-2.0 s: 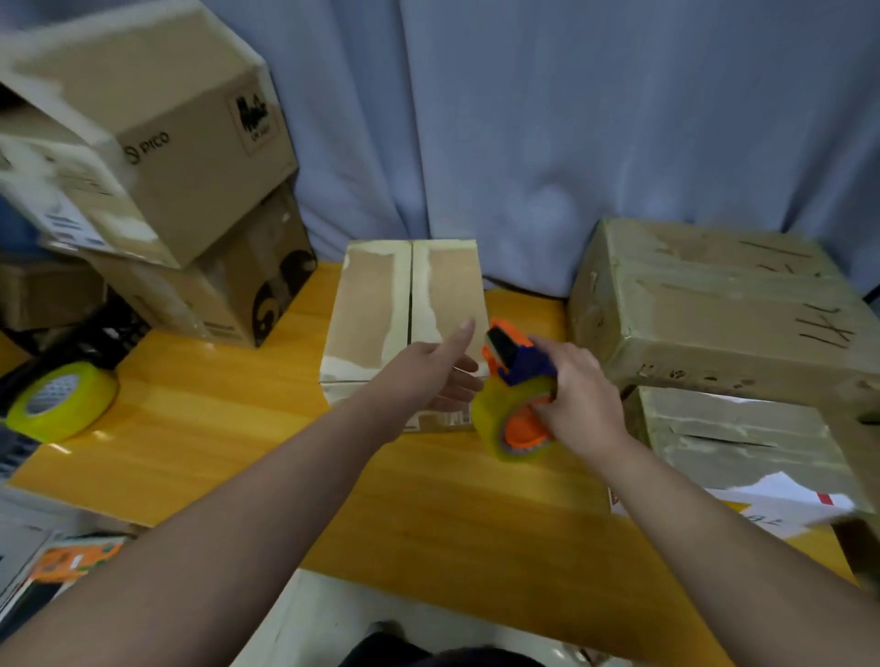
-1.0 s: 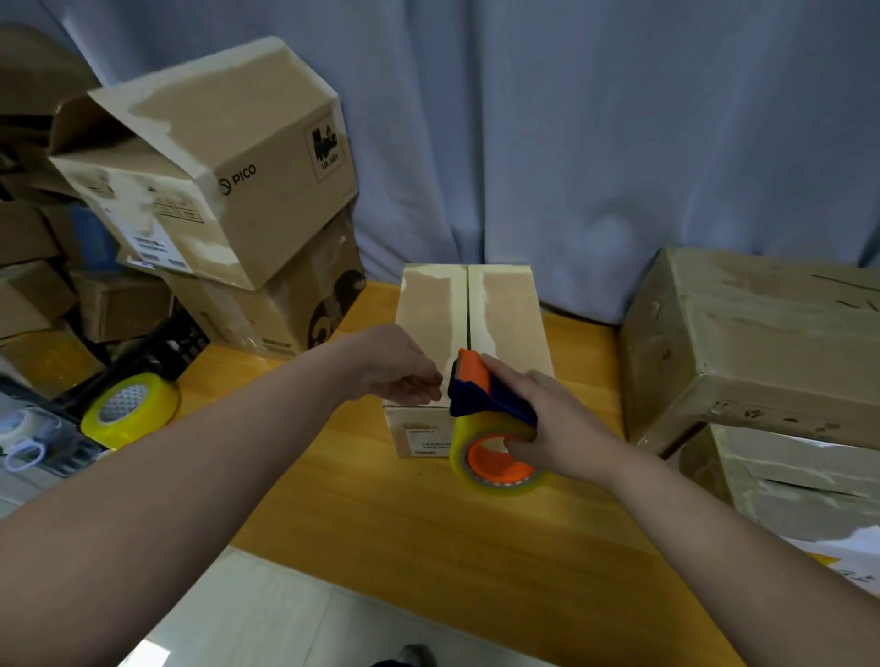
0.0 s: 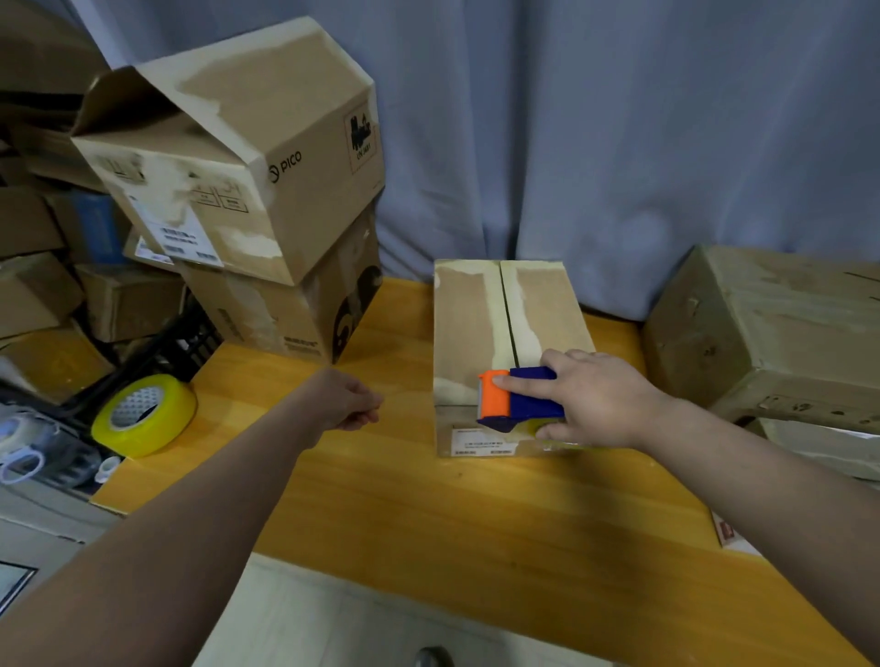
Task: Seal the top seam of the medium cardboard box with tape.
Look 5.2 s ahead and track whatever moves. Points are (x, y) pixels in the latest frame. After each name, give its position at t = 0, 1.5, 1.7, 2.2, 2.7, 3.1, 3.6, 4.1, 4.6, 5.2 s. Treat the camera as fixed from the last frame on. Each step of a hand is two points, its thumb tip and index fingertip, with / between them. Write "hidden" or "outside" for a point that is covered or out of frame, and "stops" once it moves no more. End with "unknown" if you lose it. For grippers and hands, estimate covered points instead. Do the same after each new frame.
orange and blue tape dispenser with yellow roll: (531, 402) (519, 396) (519, 398) (520, 397) (517, 398) (519, 397) (517, 398) (518, 396) (617, 391) (610, 397)
left hand: (383, 396)/(376, 411) (428, 416)/(412, 446) (430, 415)/(415, 442) (428, 420)/(415, 447) (423, 435)/(410, 383) (443, 424)/(456, 369) (444, 417)/(462, 388) (470, 432)/(461, 366) (469, 441)/(455, 368) (490, 432)/(479, 377)
right hand: (524, 420)/(488, 355) (512, 401)/(469, 369) (512, 402)/(469, 368) (512, 403)/(469, 368) (512, 405)/(469, 369) (512, 400)/(471, 369) (508, 401)/(468, 369) (510, 410)/(472, 374) (610, 399)/(561, 368) (602, 399)/(556, 372)

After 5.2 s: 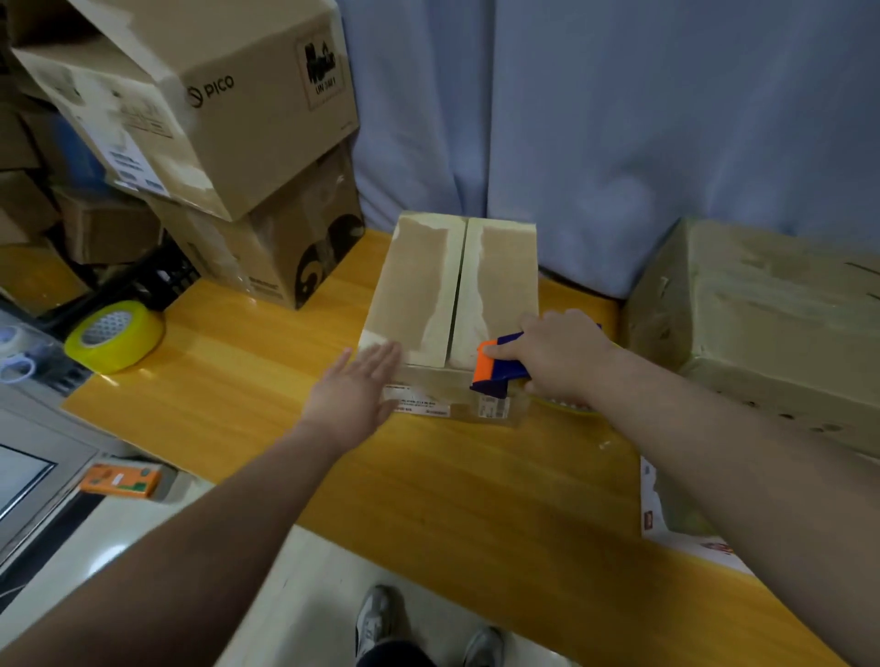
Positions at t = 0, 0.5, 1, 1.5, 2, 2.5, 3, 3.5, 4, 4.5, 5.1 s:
orange and blue tape dispenser with yellow roll: (525, 367) (513, 365) (502, 360) (513, 372) (519, 375) (615, 390) (589, 411) (565, 454) (554, 460) (564, 462) (564, 462)
closed medium cardboard box with pale seam: (454, 314) (447, 310) (422, 295) (423, 298) (423, 296) (423, 297) (424, 297) (425, 292) stops
left hand: (403, 389)/(401, 333) (444, 399)/(446, 336) (406, 377)/(413, 319) (454, 399)/(461, 337) (459, 394)/(463, 332) (463, 392)/(468, 333) (469, 386)/(484, 334) (474, 401)/(467, 357) (502, 386)/(466, 362) (509, 388)/(473, 348) (472, 397)/(478, 343)
right hand: (515, 368)/(476, 336) (501, 363)/(466, 330) (492, 362)/(456, 317) (503, 374)/(467, 329) (505, 381)/(477, 329) (603, 399)/(566, 342) (583, 408)/(549, 379) (543, 432)/(522, 404) (555, 428)/(583, 416) (495, 411)/(534, 357) (533, 398)/(528, 373)

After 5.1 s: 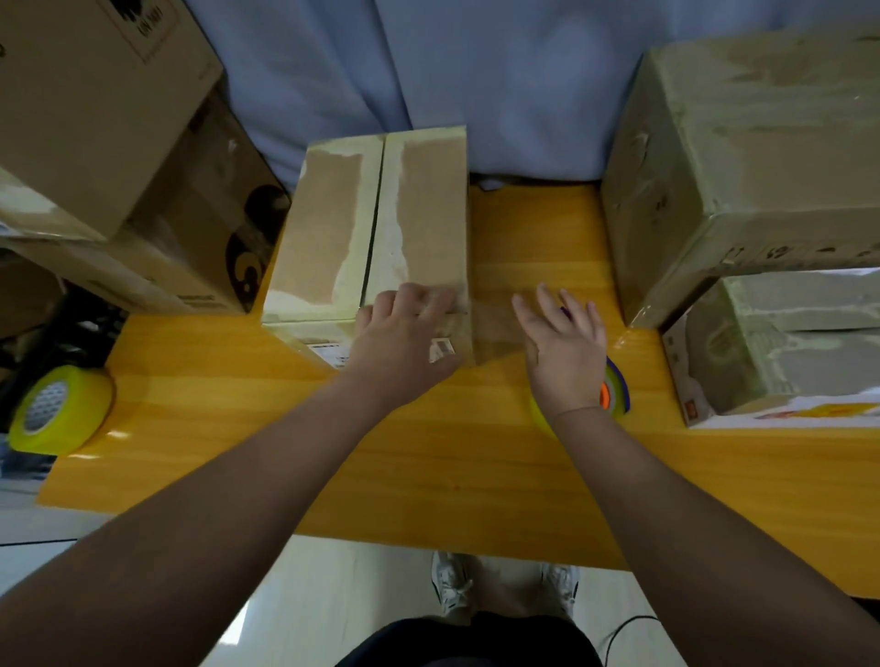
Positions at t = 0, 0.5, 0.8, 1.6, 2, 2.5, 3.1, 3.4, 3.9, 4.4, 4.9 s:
closed medium cardboard box with pale seam: (371, 245) (371, 250) (368, 249) (357, 246) (357, 246) (360, 248) (356, 252) (361, 248) (341, 248) (373, 247) (382, 247)
left hand: (465, 350)/(452, 285) (427, 355)/(443, 290) (428, 352)/(442, 292) (428, 341)/(441, 282) (428, 338)/(440, 282) (343, 346)/(364, 287) (305, 308)/(324, 277) (315, 344)/(327, 281) (346, 317)/(363, 257) (437, 329)/(440, 268) (498, 306)/(491, 243)
right hand: (533, 326)/(520, 300) (495, 351)/(490, 309) (482, 356)/(481, 313) (459, 335)/(448, 259) (445, 336)/(439, 269) (464, 339)/(454, 306) (323, 316)/(322, 270) (324, 332)/(339, 266) (393, 295)/(398, 254) (456, 332)/(458, 262) (490, 285)/(488, 276)

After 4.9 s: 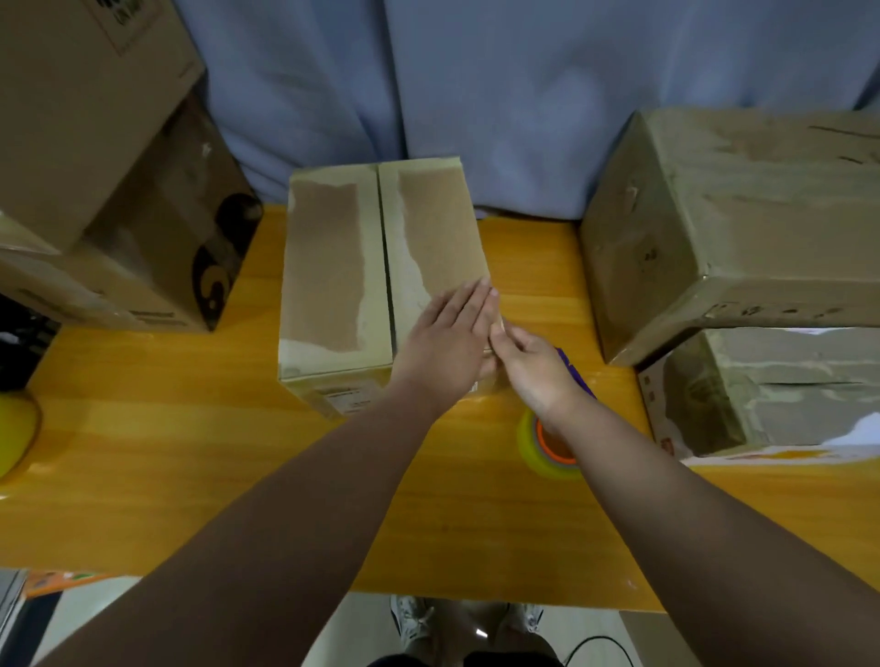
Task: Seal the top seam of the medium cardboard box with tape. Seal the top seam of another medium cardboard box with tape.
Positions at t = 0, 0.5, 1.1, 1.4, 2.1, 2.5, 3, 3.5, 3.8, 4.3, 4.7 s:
closed medium cardboard box with pale seam: (385, 281) (398, 279) (394, 297) (372, 297) (382, 303) (481, 18) (809, 88) (799, 123) (809, 120) stops
left hand: (499, 345)/(494, 282) (373, 373)/(364, 322) (338, 437)/(359, 389) (460, 397)/(463, 356) (216, 324)/(192, 303) unknown
right hand: (493, 325)/(487, 313) (500, 320)/(501, 302) (487, 303)/(525, 325) (470, 334)/(479, 325) (470, 318)/(481, 333) outside outside outside outside (548, 81)/(512, 62) (84, 92)/(81, 62)

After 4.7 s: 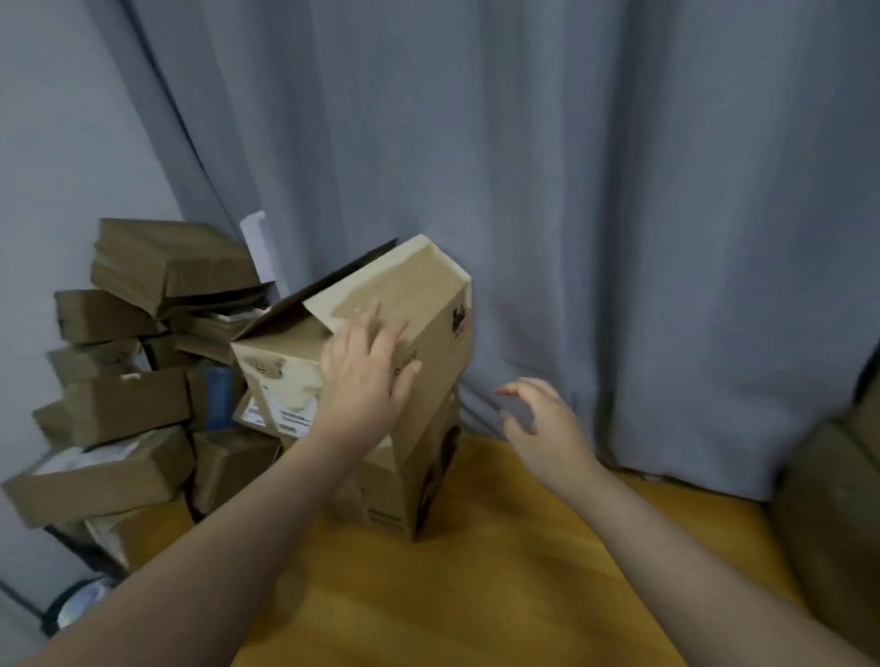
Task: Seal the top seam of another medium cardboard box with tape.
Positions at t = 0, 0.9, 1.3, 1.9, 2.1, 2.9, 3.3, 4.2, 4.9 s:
orange and blue tape dispenser with yellow roll: outside outside outside outside outside outside outside (628, 484) (617, 485)
PICO cardboard box with loose flaps: (360, 347) (368, 361) (497, 401) (608, 569) (598, 562) (560, 544) (609, 568) (649, 604) (630, 583)
left hand: (417, 358)/(401, 320) (300, 318)/(262, 315) (459, 360)/(422, 347) (545, 574)/(528, 560) (547, 575)/(530, 557) (648, 633)/(582, 518) (650, 651)/(628, 537) outside/(646, 601) (583, 625)/(574, 529)
right hand: (499, 406)/(492, 387) (420, 336)/(432, 337) (598, 390)/(577, 398) (674, 584)/(700, 549) (646, 600)/(672, 558) outside/(803, 625) outside (630, 468)/(636, 481) (618, 473)/(625, 472)

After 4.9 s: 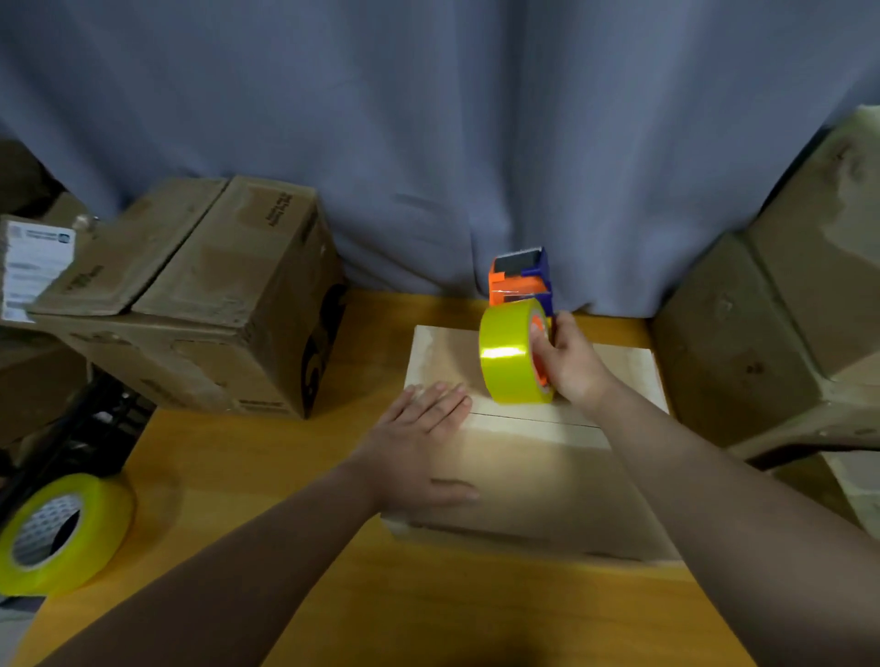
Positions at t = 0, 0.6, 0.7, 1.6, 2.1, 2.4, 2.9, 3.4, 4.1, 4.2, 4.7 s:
orange and blue tape dispenser with yellow roll: (518, 333) (527, 401) (535, 404) (529, 418) (526, 418) (543, 446) (512, 443) (480, 428) (476, 417) stops
left hand: (480, 491)/(472, 389) (481, 455)/(473, 385) (462, 400)/(459, 383) (471, 352)/(474, 357) (453, 340)/(452, 349) (371, 369)/(371, 384) (379, 368)/(362, 389) (368, 380)/(350, 395) (396, 392)/(354, 390) (398, 392)/(350, 383) (394, 395)/(332, 391)
right hand: (520, 320)/(528, 317) (550, 387)/(527, 311) (550, 392)/(539, 313) (535, 404)/(539, 318) (513, 404)/(517, 307) (534, 418)/(520, 337) (482, 403)/(478, 336) (452, 392)/(451, 341) stops

